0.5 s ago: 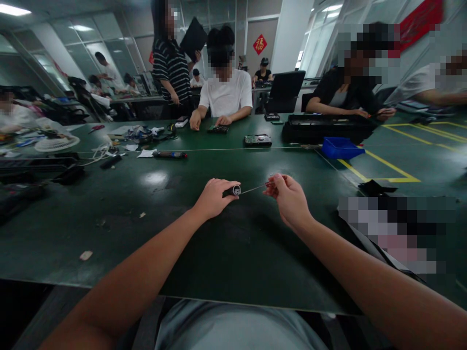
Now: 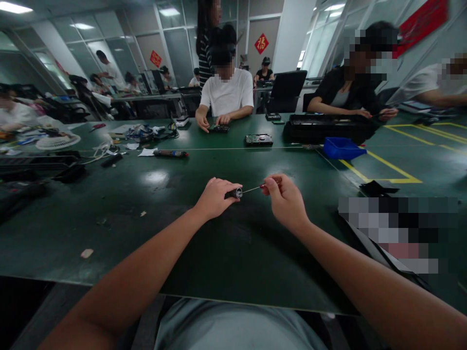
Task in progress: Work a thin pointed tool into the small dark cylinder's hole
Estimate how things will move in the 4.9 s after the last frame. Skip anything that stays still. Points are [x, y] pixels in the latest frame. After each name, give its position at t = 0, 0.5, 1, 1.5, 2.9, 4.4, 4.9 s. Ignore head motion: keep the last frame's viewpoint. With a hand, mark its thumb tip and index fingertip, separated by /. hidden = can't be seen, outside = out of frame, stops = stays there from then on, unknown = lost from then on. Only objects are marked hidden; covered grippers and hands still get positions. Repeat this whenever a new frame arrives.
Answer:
small dark cylinder with silver rim: [235, 193] [229, 185] [230, 188] [237, 195] [176, 174] hidden hidden
left hand: [239, 199]/[242, 187] [235, 191]/[234, 182] [240, 191]/[235, 184] [242, 199]/[241, 191] [177, 162]/[179, 165] unknown

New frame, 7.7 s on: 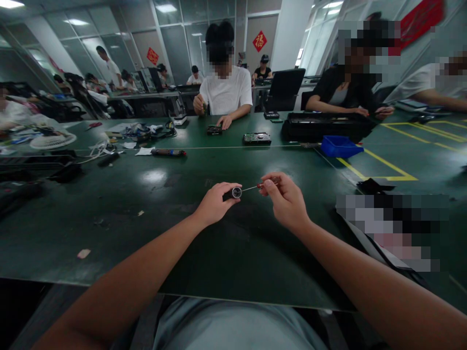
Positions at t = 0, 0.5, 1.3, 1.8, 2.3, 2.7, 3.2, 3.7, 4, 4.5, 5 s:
right hand: [265, 181]/[262, 180] [263, 182]/[260, 183] [255, 190]/[256, 187] [260, 186]/[253, 184] [263, 186]/[255, 181] [263, 186]/[256, 181] [264, 185]/[258, 178] [263, 184]/[255, 181] [264, 180]/[262, 179] [272, 172]/[267, 180] [268, 175]/[263, 178]

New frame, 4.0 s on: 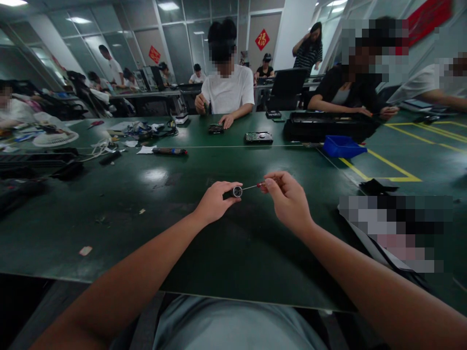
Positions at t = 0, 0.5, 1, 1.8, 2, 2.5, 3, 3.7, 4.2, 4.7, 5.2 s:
right hand: [266, 180]/[263, 179] [273, 172]/[268, 180] [269, 175]/[265, 178] [258, 189]/[258, 187] [259, 190]/[254, 189] [262, 186]/[255, 183] [261, 186]/[255, 183] [263, 183]/[261, 180] [269, 174]/[265, 183] [271, 175]/[266, 180] [263, 181]/[260, 185]

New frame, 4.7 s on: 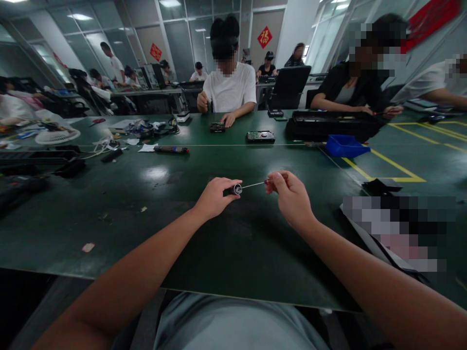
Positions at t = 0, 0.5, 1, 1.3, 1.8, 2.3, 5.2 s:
small dark cylinder with silver rim: [234, 190] [234, 193] [225, 180] [223, 184] [225, 196] [217, 186] hidden
thin pointed tool with red handle: [263, 183] [260, 188] [260, 188] [259, 189] [258, 189] [258, 190] [255, 193]
left hand: [239, 195]/[243, 182] [236, 198]/[241, 186] [231, 183]/[230, 172] [232, 183]/[230, 183] [232, 202]/[229, 196] [226, 177]/[230, 176] unknown
right hand: [274, 173]/[269, 178] [266, 179]/[263, 184] [266, 180]/[263, 184] [265, 180]/[262, 185] [263, 182]/[260, 186] [263, 182]/[260, 186] [258, 185]/[255, 189]

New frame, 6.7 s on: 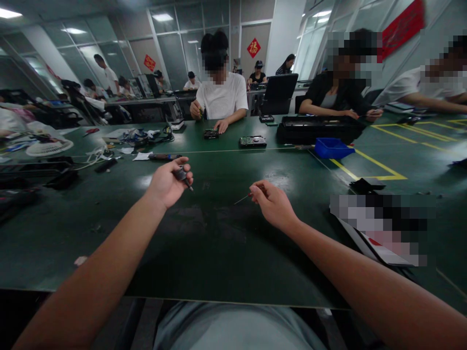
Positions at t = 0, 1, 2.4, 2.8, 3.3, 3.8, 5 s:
small dark cylinder with silver rim: [180, 175] [225, 193] stops
thin pointed tool with red handle: [250, 195] [251, 193] [248, 190] [249, 189] [248, 190] [252, 185] [248, 191]
left hand: [181, 170]/[185, 160] [228, 199]/[231, 186] [232, 201]/[235, 189] stops
right hand: [252, 186]/[250, 192] [253, 183]/[254, 191] [250, 185]/[257, 193] [253, 187]/[249, 186] [256, 184]/[248, 186] [261, 174]/[257, 181] [250, 186]/[257, 196]

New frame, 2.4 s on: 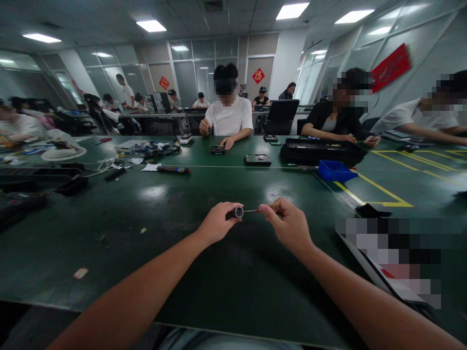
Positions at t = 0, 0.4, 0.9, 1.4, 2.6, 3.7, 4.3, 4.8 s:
right hand: [261, 205]/[266, 214] [263, 208]/[259, 206] [266, 205]/[257, 206] [271, 195]/[266, 202] [260, 207]/[266, 217] [266, 206]/[257, 206] [266, 206]/[259, 203] [265, 204]/[262, 203]

